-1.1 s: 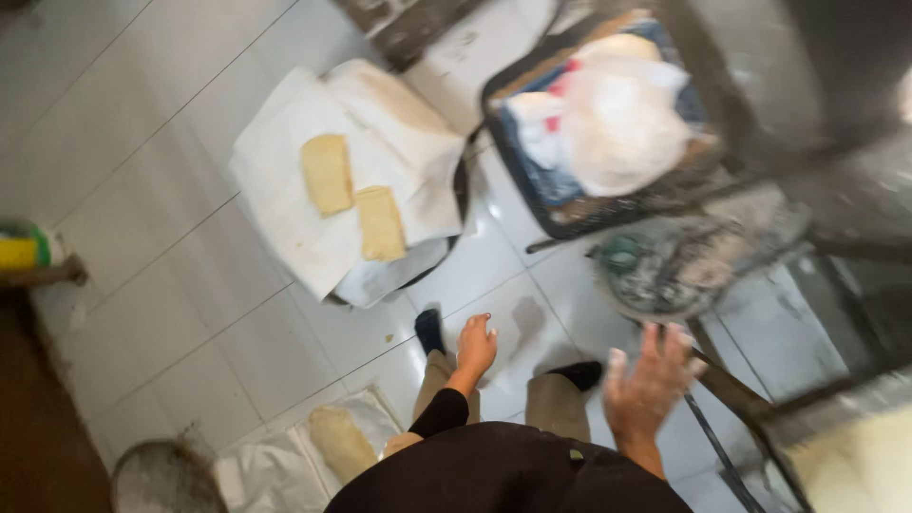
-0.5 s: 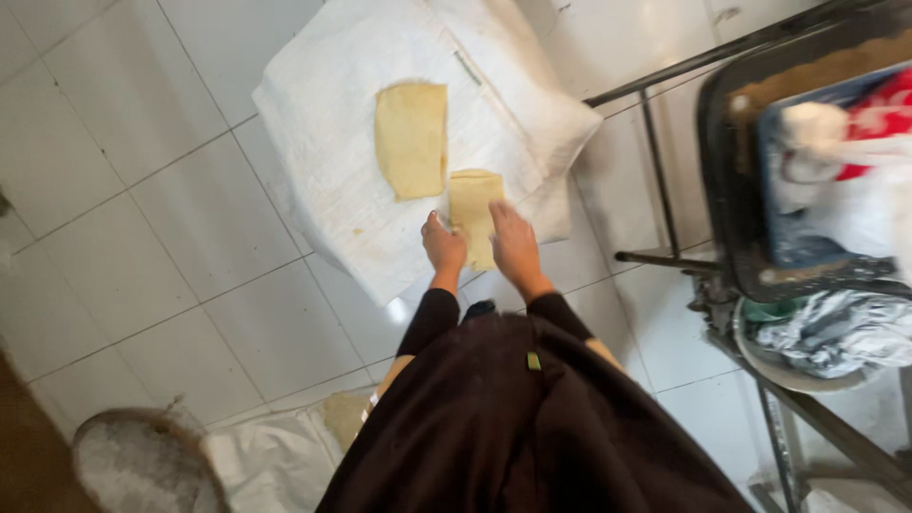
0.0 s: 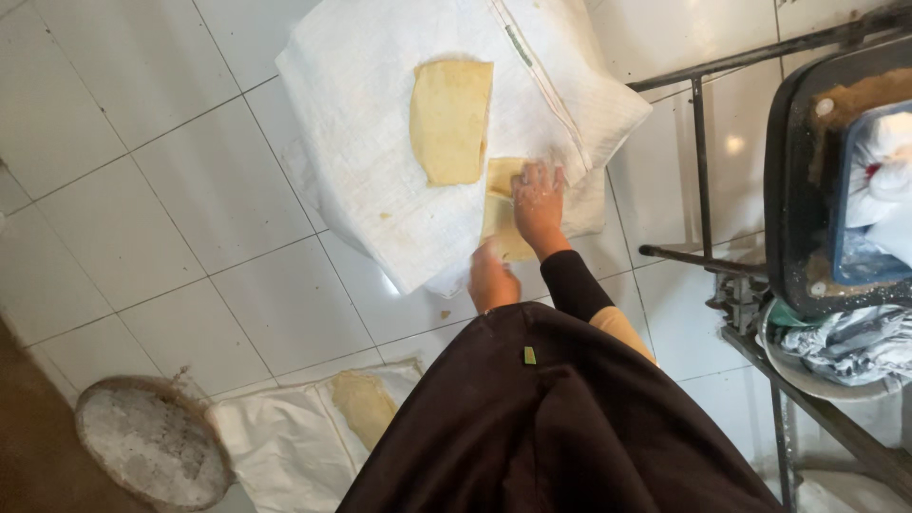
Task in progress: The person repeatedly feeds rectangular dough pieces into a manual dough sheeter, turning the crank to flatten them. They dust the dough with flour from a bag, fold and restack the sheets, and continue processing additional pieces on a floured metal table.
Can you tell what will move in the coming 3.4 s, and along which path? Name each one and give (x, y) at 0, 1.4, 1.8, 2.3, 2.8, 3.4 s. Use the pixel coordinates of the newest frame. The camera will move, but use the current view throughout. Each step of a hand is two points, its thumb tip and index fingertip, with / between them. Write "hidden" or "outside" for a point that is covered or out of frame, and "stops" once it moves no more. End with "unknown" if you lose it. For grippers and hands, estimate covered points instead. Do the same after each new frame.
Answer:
rectangular yellow dough piece: (506, 211) outside outside outside outside outside
left hand: (503, 262)/(486, 241) outside unknown
right hand: (518, 191)/(517, 183) outside outside outside outside outside

